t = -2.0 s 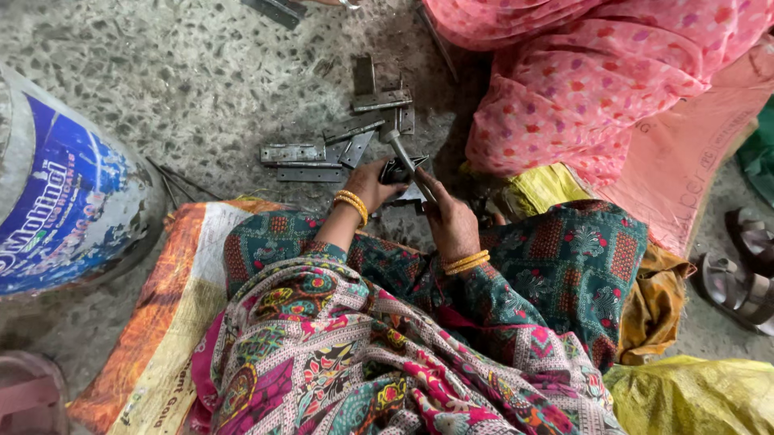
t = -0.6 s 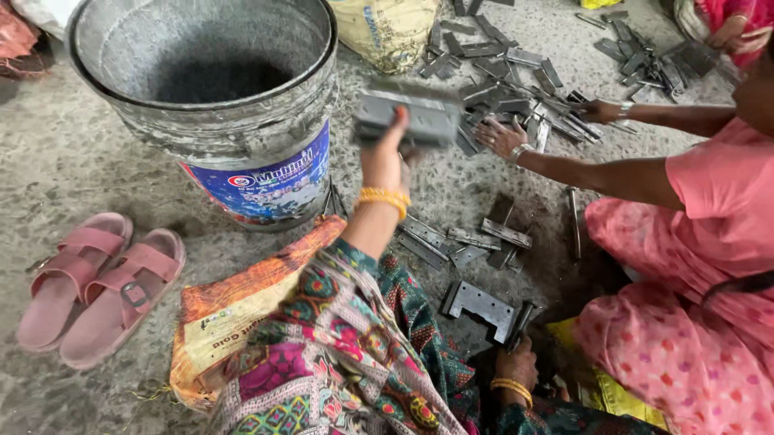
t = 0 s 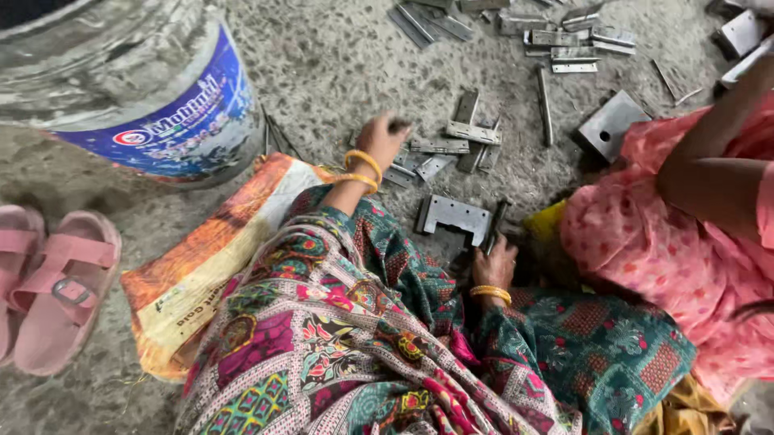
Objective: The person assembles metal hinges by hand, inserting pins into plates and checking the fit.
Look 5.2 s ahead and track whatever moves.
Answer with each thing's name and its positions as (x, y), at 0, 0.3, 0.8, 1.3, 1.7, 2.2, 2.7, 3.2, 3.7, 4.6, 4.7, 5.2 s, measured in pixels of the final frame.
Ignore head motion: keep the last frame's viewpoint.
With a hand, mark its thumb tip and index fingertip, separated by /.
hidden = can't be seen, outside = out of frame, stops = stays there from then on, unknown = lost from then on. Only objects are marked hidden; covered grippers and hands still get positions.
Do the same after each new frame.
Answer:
bunch of metal hinges: (380, 149) (377, 149) (377, 147) (475, 193) (493, 220) (465, 225) (473, 219) (477, 222) (478, 225) (477, 218) stops
left hand: (407, 130)/(401, 121) (395, 156)/(400, 144) (389, 153)/(390, 148) (471, 201)/(469, 190) (491, 222)/(489, 211) (471, 220)/(444, 210) (475, 228)/(457, 210) (464, 226)/(462, 211) (469, 227)/(464, 220) (481, 226)/(467, 217) (481, 225)/(467, 217) (475, 221)/(465, 213)
right hand: (479, 251)/(501, 234) (482, 254)/(505, 237) (484, 257)/(503, 240) (481, 245)/(496, 226) (481, 244)/(491, 236) (468, 249)/(480, 238) (469, 244)/(474, 233) (473, 242)/(480, 228) (463, 245)/(481, 227) (471, 243)/(478, 230) (472, 243)/(478, 229) (470, 243)/(478, 223)

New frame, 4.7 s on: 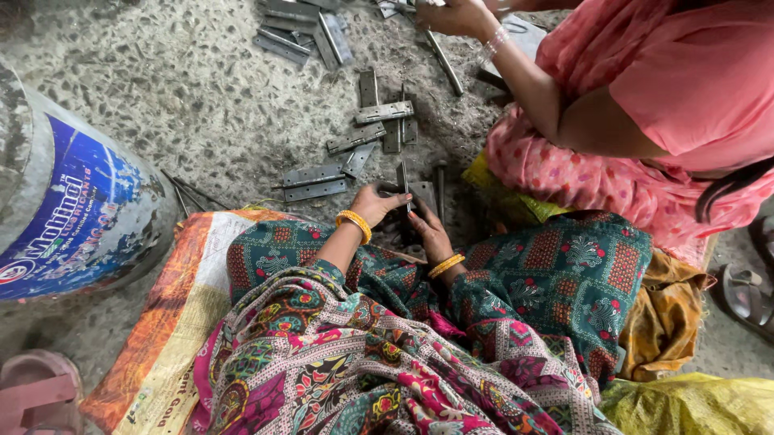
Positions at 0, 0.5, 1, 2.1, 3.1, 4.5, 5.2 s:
bunch of metal hinges: (404, 191) (401, 191) (401, 193) (351, 153) (311, 137) (328, 154) (356, 153)
metal hinge: hidden hidden hidden hidden hidden (392, 199) (376, 165)
left hand: (409, 198)/(397, 194) (403, 196)/(395, 191) (398, 195)/(387, 188) (338, 146)/(349, 145) (309, 132)/(310, 132) (329, 142)/(334, 152) (343, 135)/(358, 164)
right hand: (413, 217)/(417, 199) (407, 218)/(410, 195) (405, 220)/(407, 197) (410, 212)/(407, 199) (358, 160)/(359, 125) (402, 228)/(411, 192) (390, 185)/(389, 164)

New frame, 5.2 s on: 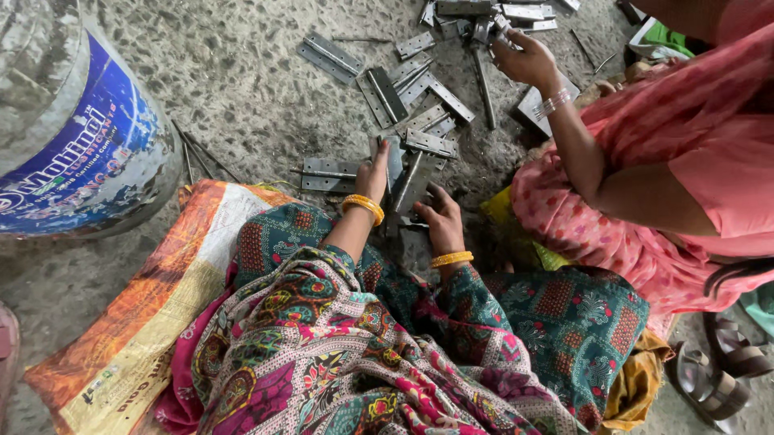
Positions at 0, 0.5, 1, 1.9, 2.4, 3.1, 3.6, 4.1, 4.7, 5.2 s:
bunch of metal hinges: (389, 163) (397, 174) (385, 162) (376, 158) (398, 176) (412, 191) (424, 165) (450, 198) (425, 184) (384, 148)
metal hinge: (432, 144) (432, 144) (418, 129) (408, 208) (432, 196) (417, 193) hidden hidden hidden hidden
left hand: (385, 143)/(385, 173) (401, 155)/(393, 160) (388, 146)/(390, 150) (379, 144)/(374, 149) (392, 148)/(384, 173) (408, 153)/(400, 174) (432, 172)/(423, 157) (446, 213)/(442, 190) (431, 187)/(420, 176) (375, 129)/(371, 134)
right hand: (422, 207)/(425, 186) (430, 172)/(431, 158) (430, 144)/(435, 115) (402, 224)/(418, 192) (441, 207)/(442, 190) (431, 198)/(433, 180) (457, 239)/(465, 225) (454, 250)/(469, 220) (454, 247)/(469, 218) (452, 93)/(437, 73)

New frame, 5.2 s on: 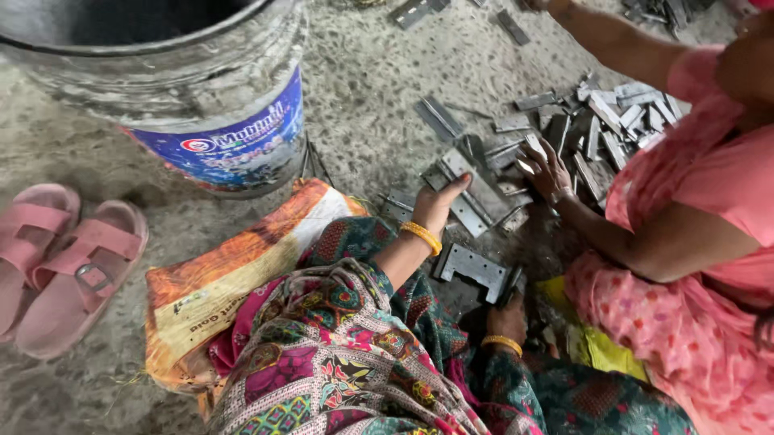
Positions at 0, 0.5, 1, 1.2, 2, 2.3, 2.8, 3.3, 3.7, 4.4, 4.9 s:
large steel bolt: (512, 288) (510, 279) (506, 277) (515, 278) (515, 271) (514, 271) (500, 266) (505, 262) stops
bunch of metal hinges: (399, 208) (399, 208) (399, 208) (426, 211) (428, 202) (454, 167) (456, 201) (427, 173) (426, 163) (425, 166) (424, 177)
metal hinge: hidden hidden hidden hidden hidden hidden hidden hidden hidden (477, 224) (463, 258)
left hand: (465, 173)/(458, 178) (361, 3)/outside (418, 193)/(422, 182) (420, 189)/(423, 185) (418, 194)/(418, 190) (449, 180)/(444, 166) (455, 198)/(452, 193) (427, 167)/(421, 163) (431, 165)/(422, 160) (431, 171)/(422, 165) (428, 175)/(422, 173)
right hand: (529, 170)/(521, 151) (533, 152)/(513, 141) (512, 149)/(506, 126) (553, 132)/(534, 116) (560, 126)/(536, 109) (549, 122)/(515, 119) (512, 255)/(525, 233) (461, 212)/(477, 200) (451, 206)/(473, 188) (489, 239)/(488, 215) (458, 283)/(479, 255)

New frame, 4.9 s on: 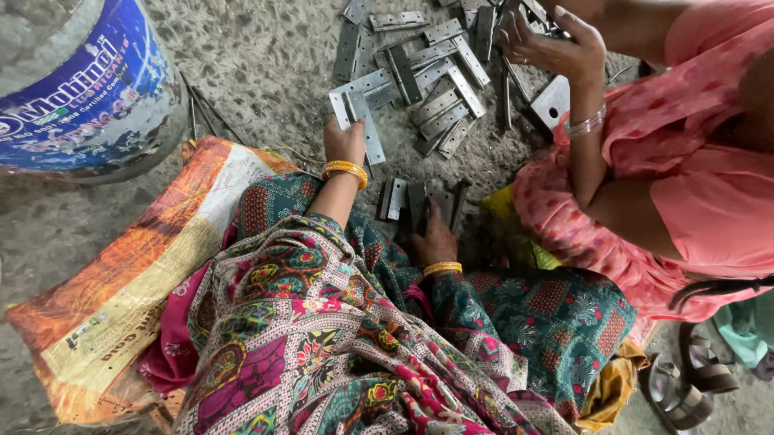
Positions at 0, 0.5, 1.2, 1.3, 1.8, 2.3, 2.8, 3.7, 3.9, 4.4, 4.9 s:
large steel bolt: (458, 205) (458, 205) (458, 205) (458, 205) (458, 205) (458, 205) (458, 205) hidden hidden (458, 224) (462, 226)
bunch of metal hinges: (358, 124) (389, 164) (398, 158) (401, 156) (321, 110) (320, 107) (325, 109) (348, 122) (383, 145) (388, 177) (447, 207)
metal hinge: (417, 208) (426, 191) (417, 167) (411, 159) hidden hidden hidden hidden hidden hidden hidden
left hand: (362, 119)/(353, 117) (398, 139)/(373, 142) (411, 153)/(395, 142) (406, 146)/(396, 138) (318, 86)/(314, 87) (317, 91)/(306, 90) (322, 92)/(309, 90) (350, 99)/(350, 117) (388, 118)/(377, 142) (405, 170)/(398, 170) (448, 221)/(443, 197)
right hand: (416, 236)/(433, 201) (434, 206)/(434, 187) (430, 180)/(429, 163) (430, 171)/(432, 155) (387, 148)/(385, 135) (367, 144)/(371, 118) (369, 157)/(380, 141) (418, 132)/(422, 133) (430, 149)/(425, 147) (449, 255)/(467, 239) (453, 251)/(465, 242)

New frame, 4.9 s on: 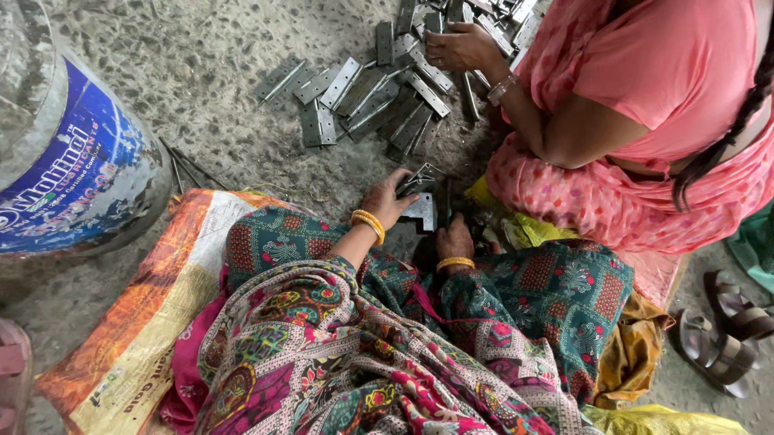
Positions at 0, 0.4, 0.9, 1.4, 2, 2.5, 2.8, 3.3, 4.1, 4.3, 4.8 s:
large steel bolt: (449, 203) (472, 165) (439, 178) (430, 173) (524, 132) (576, 116) (426, 173) (506, 136) (421, 179) (460, 138) (438, 174)
right hand: (444, 228)/(456, 218) (467, 199)/(481, 171) (445, 212)/(451, 181) (453, 219)/(460, 177) (478, 195)/(506, 158) (521, 180)/(561, 149) (439, 218)/(441, 175) (475, 201)/(495, 162) (432, 229)/(431, 184) (451, 201)/(465, 157) (434, 224)/(446, 185)

